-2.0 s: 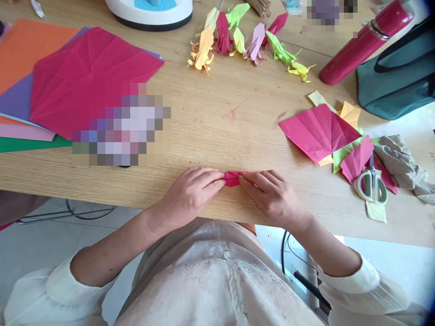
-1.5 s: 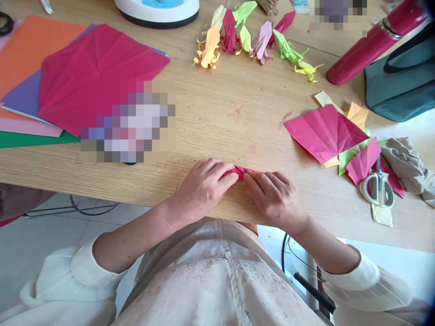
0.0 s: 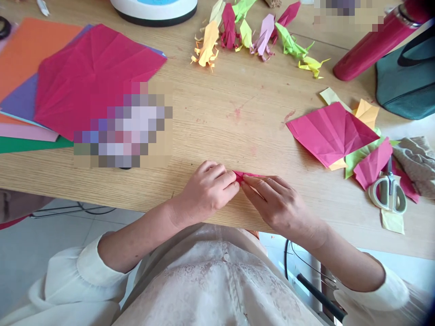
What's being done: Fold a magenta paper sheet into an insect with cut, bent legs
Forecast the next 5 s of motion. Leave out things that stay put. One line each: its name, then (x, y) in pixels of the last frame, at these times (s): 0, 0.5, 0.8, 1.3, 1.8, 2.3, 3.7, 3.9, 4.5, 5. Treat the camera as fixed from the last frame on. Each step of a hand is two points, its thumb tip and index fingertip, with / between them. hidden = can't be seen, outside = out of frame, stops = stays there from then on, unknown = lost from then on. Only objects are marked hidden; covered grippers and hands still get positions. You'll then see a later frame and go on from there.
narrow folded magenta origami piece: (240, 177) (236, 176) (235, 176) stops
left hand: (234, 184)/(235, 186) (225, 181)/(229, 182) (220, 177)/(224, 178) (218, 175)/(218, 177) (216, 175)/(220, 177) (217, 174)/(219, 177) (207, 172)/(212, 175) (207, 186)/(222, 177) (215, 175)/(219, 178) (210, 182)/(219, 179)
right hand: (255, 195)/(243, 187) (247, 187)/(242, 186) (248, 185)/(241, 185) (245, 184)/(239, 186) (245, 183)/(242, 187) (242, 181)/(241, 185) (237, 178)/(240, 183) stops

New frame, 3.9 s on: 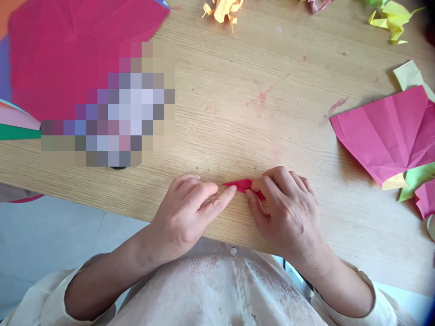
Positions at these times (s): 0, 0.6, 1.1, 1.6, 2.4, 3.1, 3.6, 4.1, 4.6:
left hand: (213, 199)/(234, 192) (225, 187)/(229, 190) (217, 195)/(229, 191) (223, 203)/(240, 191) (223, 205)/(237, 188) (223, 211)/(247, 194) (223, 211)/(250, 195) (225, 212)/(251, 197) (223, 213)/(252, 198)
right hand: (252, 190)/(254, 195) (252, 190)/(254, 195) (252, 191)/(253, 194) (252, 191)/(254, 194) (252, 190)/(254, 196) (268, 197)/(260, 196) (274, 199)/(259, 198) stops

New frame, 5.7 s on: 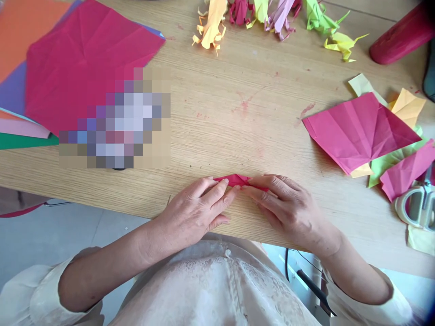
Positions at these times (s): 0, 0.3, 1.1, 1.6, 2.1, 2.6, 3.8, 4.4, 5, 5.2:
narrow folded magenta origami piece: (237, 180) (239, 182) (237, 181) (240, 182) (237, 185) (233, 209) (233, 223) (237, 221) stops
left hand: (226, 215)/(237, 188) (225, 214)/(235, 186) (215, 206)/(224, 183) (218, 204)/(236, 183) (230, 226)/(236, 209) (219, 215)/(237, 202) (218, 242)/(239, 235) (227, 237)/(240, 230) (232, 229)/(239, 232) (233, 228)/(239, 231)
right hand: (260, 202)/(242, 191) (260, 204)/(244, 195) (258, 204)/(245, 195) (260, 205)/(243, 192) (260, 209)/(245, 198) (269, 234)/(257, 224) (252, 238)/(246, 241) (254, 238)/(249, 244) (254, 237)/(255, 241) (256, 237)/(259, 242)

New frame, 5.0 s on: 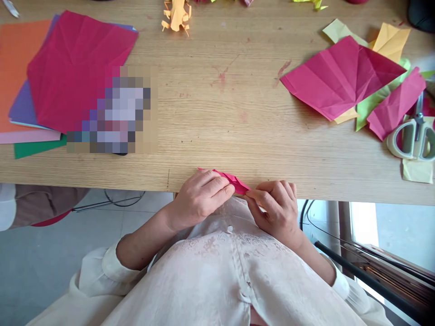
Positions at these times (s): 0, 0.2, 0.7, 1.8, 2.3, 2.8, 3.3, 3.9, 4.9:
left hand: (226, 188)/(233, 191) (226, 187)/(233, 190) (232, 188)/(237, 188) (235, 188)/(239, 193) (235, 188)/(244, 186) (232, 187)/(240, 190) (231, 186)/(234, 187) (232, 185)/(232, 188) (235, 183)/(231, 188)
right hand: (249, 194)/(250, 196) (250, 195)/(253, 197) (253, 194)/(251, 192) (254, 192)/(257, 194) (258, 190)/(250, 189) (252, 191)/(251, 190) (250, 188)/(253, 193) (250, 188)/(255, 194) (255, 189)/(259, 195)

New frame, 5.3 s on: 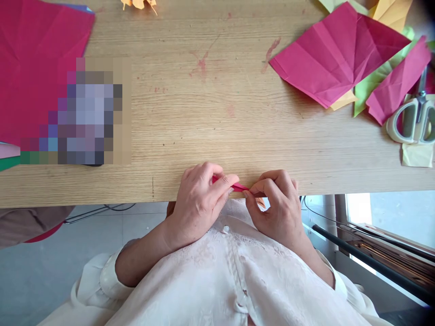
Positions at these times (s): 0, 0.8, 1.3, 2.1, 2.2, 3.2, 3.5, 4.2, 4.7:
narrow folded magenta origami piece: (230, 184) (238, 185) (239, 186) (240, 187) (241, 187) (235, 187) (230, 185) (223, 186) (222, 184)
left hand: (228, 185)/(235, 184) (226, 186)/(241, 186) (231, 185)/(239, 186) (230, 185)/(237, 187) (229, 186)/(238, 187) (224, 185)/(236, 189) (225, 184)/(236, 184) (216, 203)/(234, 187) (227, 210)/(237, 187)
right hand: (249, 189)/(253, 195) (249, 203)/(241, 193) (251, 201)/(242, 195) (255, 202)/(251, 192) (256, 203)/(252, 192) (246, 204)/(244, 190) (239, 205)/(237, 187) (239, 201)/(237, 186) (238, 206)/(236, 188)

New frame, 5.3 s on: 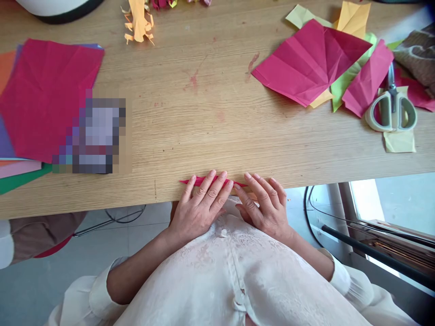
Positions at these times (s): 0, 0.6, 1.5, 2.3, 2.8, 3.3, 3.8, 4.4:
narrow folded magenta origami piece: (217, 183) (217, 183) (216, 182) (212, 194) (203, 208) (194, 84) (199, 97) (175, 81)
left hand: (225, 205)/(234, 185) (228, 207)/(236, 185) (224, 202)/(231, 181) (212, 203)/(224, 195) (209, 215)/(224, 225) (202, 96)/(201, 119) (210, 104)/(207, 117) (189, 90)/(189, 102)
right hand: (239, 204)/(236, 187) (244, 204)/(245, 186) (244, 202)/(240, 185) (238, 208)/(229, 211) (201, 192)/(199, 204) (176, 46)/(191, 77) (180, 76)/(198, 100) (172, 114)/(197, 126)

